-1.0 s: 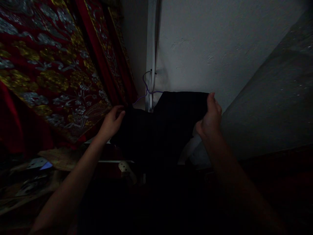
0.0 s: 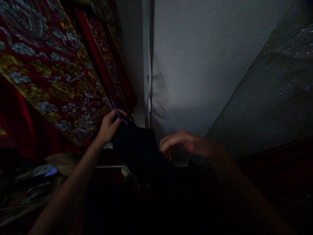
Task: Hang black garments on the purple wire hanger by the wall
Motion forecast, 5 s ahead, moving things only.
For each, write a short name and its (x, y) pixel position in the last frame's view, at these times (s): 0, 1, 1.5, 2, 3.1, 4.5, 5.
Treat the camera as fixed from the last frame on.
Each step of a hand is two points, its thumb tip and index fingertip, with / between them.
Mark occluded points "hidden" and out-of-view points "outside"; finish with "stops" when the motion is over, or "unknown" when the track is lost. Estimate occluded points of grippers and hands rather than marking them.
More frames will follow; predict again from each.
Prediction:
black short-sleeved shirt: (144, 157) (158, 167) (146, 147) (145, 149) (157, 149) (157, 150) (152, 142)
purple wire hanger: (120, 117) (164, 122) (147, 100) (156, 104) stops
left hand: (124, 118)/(126, 115) (124, 138)/(126, 137) (115, 147)/(108, 144) (120, 166)/(119, 166) (154, 171)/(155, 167) (153, 137)/(153, 127) (127, 108)/(129, 108)
right hand: (183, 145)/(159, 156) (209, 130)/(209, 133) (186, 111)/(185, 115) unknown

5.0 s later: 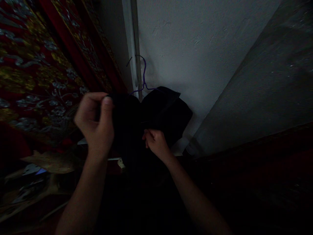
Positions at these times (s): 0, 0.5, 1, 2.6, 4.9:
black short-sleeved shirt: (139, 137) (132, 154) (137, 175) (147, 151) (162, 142)
purple wire hanger: (144, 90) (144, 90) (144, 90) (150, 94) (154, 74)
left hand: (102, 99)/(106, 100) (102, 153)/(105, 150) (134, 155)/(138, 157) (113, 135)/(109, 141) (116, 98)/(121, 93)
right hand: (145, 131)/(143, 140) (143, 155)/(143, 168) (136, 168)/(132, 160) (167, 119)/(171, 126) unknown

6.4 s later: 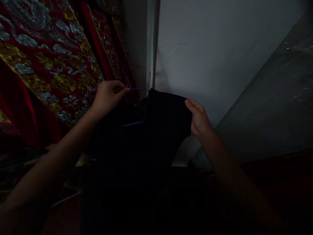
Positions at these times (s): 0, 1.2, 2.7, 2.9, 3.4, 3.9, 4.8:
black short-sleeved shirt: (144, 144) (154, 143) (153, 148) (152, 148) (151, 147) (153, 147) (149, 142)
purple wire hanger: (130, 93) (147, 100) stops
left hand: (130, 90)/(129, 92) (148, 157)/(150, 156) (150, 168)/(145, 159) (151, 168)/(150, 166) (154, 168)/(152, 175) (150, 143)/(148, 150) (148, 119)/(147, 125)
right hand: (185, 101)/(183, 103) (191, 120)/(193, 119) (152, 172)/(153, 174) (154, 172)/(155, 173) (154, 171)/(156, 174) (151, 169)/(151, 172) (151, 122)/(148, 120)

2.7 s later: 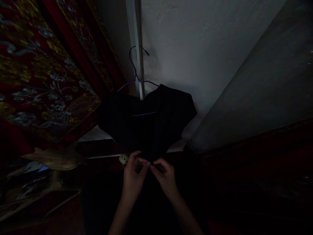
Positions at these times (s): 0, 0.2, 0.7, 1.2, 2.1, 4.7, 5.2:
black short-sleeved shirt: (149, 140) (147, 140) (147, 140) (148, 139) (144, 136) (148, 175) (146, 184)
left hand: (148, 162)/(141, 153) (149, 161)/(148, 160) (152, 161)/(151, 168) (145, 137)/(144, 145) (139, 109)/(138, 117) (139, 168)/(147, 164) (139, 163)/(154, 153)
right hand: (151, 165)/(152, 167) (152, 165)/(153, 166) (153, 164)/(155, 166) (149, 162)/(150, 165) (143, 113)/(140, 111) (151, 157)/(142, 167) (157, 177)/(148, 166)

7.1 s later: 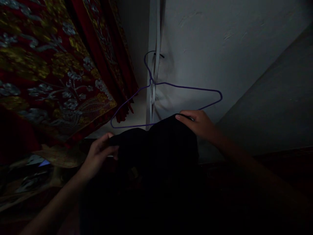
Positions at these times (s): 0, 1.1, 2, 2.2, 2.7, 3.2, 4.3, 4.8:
black short-sleeved shirt: (159, 160) (165, 168) (157, 155) (155, 156) (154, 159) (187, 173) (156, 166) (160, 165)
left hand: (120, 145)/(115, 143) (126, 194)/(124, 199) (111, 144)/(114, 146) (107, 138)/(111, 138) (101, 124)/(106, 123) (124, 140)/(125, 142) (105, 141)/(108, 143) (112, 124)/(118, 122)
right hand: (175, 116)/(182, 124) (172, 117)/(181, 123) (170, 123)/(175, 125) (171, 123)/(175, 125) (172, 120)/(179, 126) stops

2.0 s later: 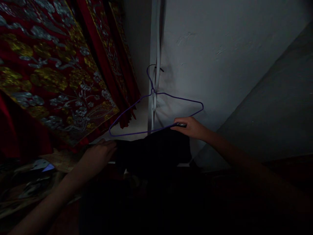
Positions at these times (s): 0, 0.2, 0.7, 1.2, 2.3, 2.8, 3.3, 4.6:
black short-sleeved shirt: (159, 160) (157, 161) (156, 163) (188, 177) (158, 170) (162, 170) (160, 170) (162, 147)
left hand: (115, 148)/(117, 150) (112, 142)/(116, 142) (108, 128)/(112, 128) (128, 144)/(128, 146) (110, 145)/(112, 147) (117, 129)/(122, 127) (126, 115)/(131, 107) (122, 106)/(122, 111)
right hand: (171, 129)/(176, 131) (172, 128)/(176, 130) (173, 125)/(180, 131) (171, 127)/(181, 134) (172, 124)/(180, 130) (172, 126)/(181, 132) (171, 137)/(174, 128) (208, 107)/(191, 112)

